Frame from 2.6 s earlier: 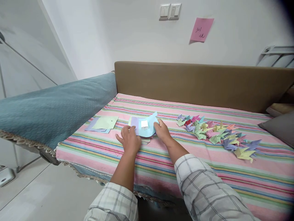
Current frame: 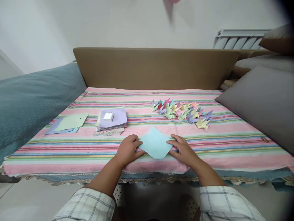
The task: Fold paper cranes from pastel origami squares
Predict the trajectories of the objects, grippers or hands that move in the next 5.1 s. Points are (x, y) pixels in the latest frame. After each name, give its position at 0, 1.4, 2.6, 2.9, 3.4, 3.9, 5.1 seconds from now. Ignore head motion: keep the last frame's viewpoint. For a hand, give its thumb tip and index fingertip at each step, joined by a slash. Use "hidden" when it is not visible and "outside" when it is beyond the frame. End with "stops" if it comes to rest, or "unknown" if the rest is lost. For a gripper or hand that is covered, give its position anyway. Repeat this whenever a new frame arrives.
light blue origami square: (156, 143) (155, 137) (153, 136) (154, 135) stops
left hand: (145, 151)/(143, 144) (139, 141)/(136, 145) (161, 164)/(163, 147) stops
right hand: (169, 150)/(166, 142) (170, 139)/(172, 143) (167, 148)/(163, 144) (167, 147)/(164, 142) (178, 139)/(175, 138) (172, 141)/(173, 145) (167, 150)/(165, 144)

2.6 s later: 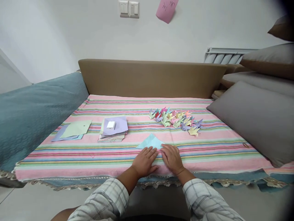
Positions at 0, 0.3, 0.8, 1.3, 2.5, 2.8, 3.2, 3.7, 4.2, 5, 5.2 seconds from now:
left hand: (158, 168)/(160, 153) (158, 168)/(160, 153) (159, 167)/(160, 152) (159, 168)/(159, 153) (159, 167)/(159, 152) (159, 167)/(159, 153) (159, 168)/(159, 153) (156, 168)/(153, 151) (146, 159)/(143, 149) (141, 147)/(141, 144) (140, 148)/(141, 146)
right hand: (163, 153)/(160, 150) (163, 152)/(161, 148) (173, 146)/(170, 144) (168, 147)/(169, 150) (163, 155)/(162, 149) (174, 149)/(172, 145) (166, 154)/(163, 150) (166, 154)/(163, 150) (165, 154)/(163, 149) (166, 154)/(164, 149) (167, 152)/(168, 145)

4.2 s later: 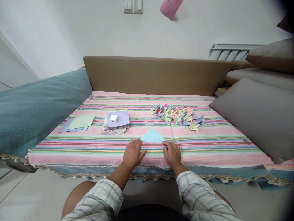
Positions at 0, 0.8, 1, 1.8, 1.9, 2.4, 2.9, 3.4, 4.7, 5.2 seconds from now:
light blue origami square: (153, 136) (153, 136) (154, 136) (153, 144) (153, 144) (153, 142) (153, 140) (152, 137) stops
left hand: (146, 150)/(143, 142) (141, 140)/(142, 137) (141, 141)/(142, 139) (139, 142)/(142, 143) (143, 142)/(143, 142) (153, 167)/(156, 156) (149, 154)/(151, 154) (139, 141)/(143, 138) (137, 142)/(139, 139) (137, 141)/(139, 138)
right hand: (165, 147)/(162, 143) (165, 147)/(164, 142) (166, 145)/(167, 138) (165, 145)/(164, 145) (164, 146)/(164, 145) (165, 146)/(164, 144) (165, 145)/(164, 144) (159, 154)/(157, 145) (167, 141)/(163, 138) (165, 143)/(161, 137)

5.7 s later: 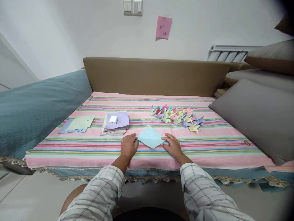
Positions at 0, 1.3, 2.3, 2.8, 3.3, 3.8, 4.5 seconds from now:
left hand: (137, 140)/(138, 139) (137, 139)/(136, 142) (154, 159)/(157, 149) (155, 160)/(156, 145) stops
right hand: (164, 144)/(162, 139) (164, 138)/(166, 142) (163, 139)/(166, 141) (164, 139)/(165, 140) (159, 148)/(156, 143) (163, 144)/(162, 140) (163, 144)/(161, 141)

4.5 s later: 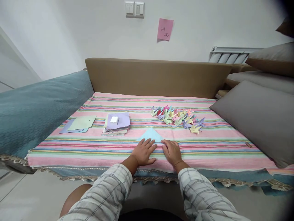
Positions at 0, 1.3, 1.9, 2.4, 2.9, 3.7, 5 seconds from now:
light blue origami square: (151, 135) (152, 136) (153, 137) (153, 137) (154, 143) stops
left hand: (156, 160)/(157, 146) (141, 141)/(140, 138) (140, 141)/(140, 137) (136, 142)/(140, 141) (140, 143)/(141, 141) (137, 148)/(142, 140) (139, 144)/(142, 140)
right hand: (164, 145)/(161, 142) (165, 144)/(163, 139) (166, 142)/(165, 138) (169, 144)/(166, 143) (165, 144)/(165, 144) (165, 144)/(164, 141) (167, 142)/(163, 140)

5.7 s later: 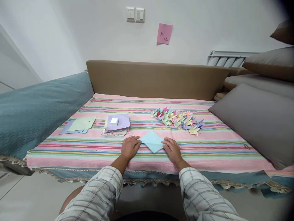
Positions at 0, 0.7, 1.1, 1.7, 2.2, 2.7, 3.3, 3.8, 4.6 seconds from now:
light blue origami square: (153, 142) (153, 139) (168, 132) (152, 145) (154, 142) stops
left hand: (140, 143)/(142, 142) (140, 145)/(141, 141) (139, 145)/(141, 141) (139, 144)/(141, 141) (136, 145)/(141, 141) (140, 141)/(140, 144) (139, 141)/(139, 145) (139, 143)/(138, 146) (148, 147)/(144, 137)
right hand: (165, 145)/(162, 142) (167, 143)/(164, 140) (174, 139)/(171, 138) (158, 143)/(154, 141) (165, 140)/(162, 136) (162, 141)/(162, 135) (156, 147)/(153, 144) stops

